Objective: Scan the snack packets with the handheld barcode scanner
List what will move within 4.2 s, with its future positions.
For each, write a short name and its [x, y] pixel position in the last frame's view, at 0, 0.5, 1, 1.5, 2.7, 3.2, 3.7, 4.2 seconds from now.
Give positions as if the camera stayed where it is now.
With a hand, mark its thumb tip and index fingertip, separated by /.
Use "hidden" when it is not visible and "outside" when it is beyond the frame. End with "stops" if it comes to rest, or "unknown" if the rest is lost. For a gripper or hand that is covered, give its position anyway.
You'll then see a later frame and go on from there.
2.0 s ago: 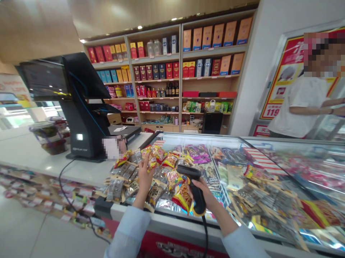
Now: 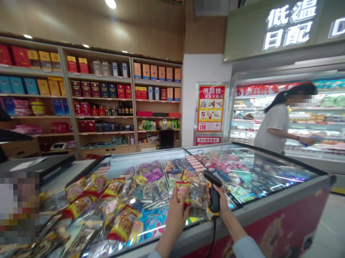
black handheld barcode scanner: [214, 191] [215, 191] [217, 191] [216, 191] [184, 188] [139, 203] [137, 209] [137, 209]
yellow and red snack packet: hidden hidden hidden hidden hidden [75, 206] [85, 206] [86, 197]
left hand: [186, 206]/[186, 189] [191, 205]/[191, 189] [188, 202]/[186, 187] [189, 203]/[190, 189] [132, 191]/[127, 177] [76, 204]/[68, 198] [89, 205]/[77, 208] [92, 203]/[85, 191]
right hand: [212, 184]/[208, 190] [213, 185]/[212, 191] [215, 185]/[212, 190] [214, 185]/[212, 191] [182, 184]/[179, 190] [137, 196]/[133, 202] [135, 201]/[131, 213] [136, 201]/[131, 212]

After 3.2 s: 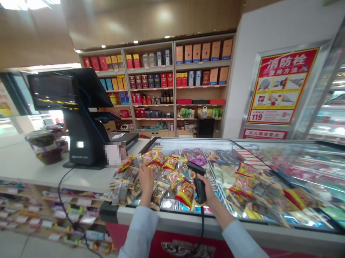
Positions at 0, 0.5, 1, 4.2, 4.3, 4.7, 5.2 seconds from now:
black handheld barcode scanner: [199, 181] [197, 185] [199, 185] hidden [306, 190] [319, 204] [247, 178]
yellow and red snack packet: [150, 168] [155, 170] [157, 165] [246, 184] [248, 185] [248, 186] hidden
left hand: [151, 167]/[146, 162] [158, 171]/[150, 170] [161, 170]/[155, 160] [254, 194]/[246, 175] [255, 193]/[245, 174] [252, 191]/[244, 174] [182, 167]/[168, 155]
right hand: [197, 175]/[193, 179] [195, 178]/[192, 186] [197, 178]/[193, 186] unknown

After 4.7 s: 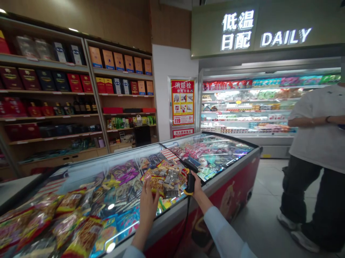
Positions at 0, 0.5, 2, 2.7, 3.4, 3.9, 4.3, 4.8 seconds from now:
black handheld barcode scanner: [190, 176] [147, 180] [104, 211] [101, 215] [103, 213] [131, 191] [168, 178] [180, 176]
yellow and red snack packet: hidden hidden [16, 230] [23, 228] [35, 214] [102, 197] [141, 188] [149, 179]
left hand: [156, 188]/[150, 176] [64, 209]/[30, 202] [10, 233]/[16, 221] [37, 226]/[22, 220] [41, 229]/[41, 221] unknown
right hand: [191, 170]/[188, 176] [147, 174]/[143, 181] [102, 204]/[98, 216] [98, 208]/[94, 222] [101, 205]/[96, 219] [129, 186]/[125, 191] [167, 174]/[164, 178] [179, 171]/[176, 174]

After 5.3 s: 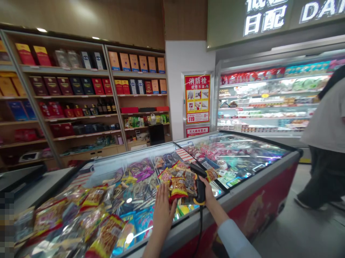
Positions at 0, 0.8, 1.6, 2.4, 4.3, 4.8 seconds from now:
black handheld barcode scanner: [200, 182] [194, 184] [125, 208] [120, 213] [115, 220] [122, 214]
yellow and red snack packet: [165, 181] [159, 195] stops
yellow and red snack packet: [92, 221] [92, 221] [92, 221] [87, 219] hidden [59, 228]
left hand: [173, 199]/[166, 184] [144, 195]/[136, 180] [67, 228]/[57, 216] [92, 224]/[83, 207] unknown
right hand: [199, 177]/[194, 179] [193, 179]/[190, 184] [124, 202]/[121, 211] [118, 204]/[112, 215] [112, 213]/[110, 223] [119, 206]/[116, 215]

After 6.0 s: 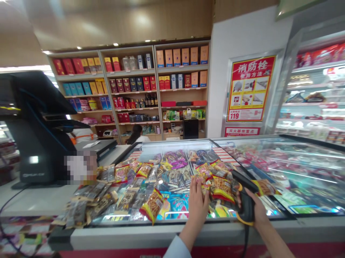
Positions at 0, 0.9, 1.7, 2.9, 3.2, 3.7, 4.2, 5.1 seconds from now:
black handheld barcode scanner: hidden [235, 186] [164, 181] [161, 184] [162, 184] [159, 188] [158, 188] [176, 176]
yellow and red snack packet: [204, 191] [197, 198] stops
clear packet of dark snacks: hidden hidden [121, 175] [121, 174] [123, 171] [122, 172] [123, 171] [125, 169]
left hand: [206, 191]/[202, 177] [162, 177]/[162, 166] [135, 180]/[126, 179] [125, 179]/[121, 170] [126, 179]/[119, 170] [124, 179]/[114, 171] [123, 180]/[120, 171] [126, 179]/[124, 169]

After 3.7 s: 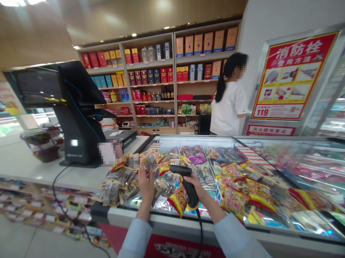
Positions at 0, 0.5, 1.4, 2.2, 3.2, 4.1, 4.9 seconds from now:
black handheld barcode scanner: [187, 183] [186, 184] [207, 175] [280, 194] [283, 191] [238, 184] [190, 179]
clear packet of dark snacks: [149, 163] [150, 162] [153, 160] [234, 193] [234, 187] hidden hidden
left hand: [151, 170]/[142, 161] [150, 171]/[147, 162] [154, 171]/[152, 160] [235, 200]/[232, 184] [245, 201]/[238, 182] [182, 181]/[179, 166] [169, 175]/[164, 164]
right hand: [184, 176]/[184, 183] [183, 178]/[183, 185] [206, 167]/[203, 175] [279, 186]/[268, 186] [286, 187]/[272, 183] [238, 179]/[231, 181] [188, 173]/[185, 179]

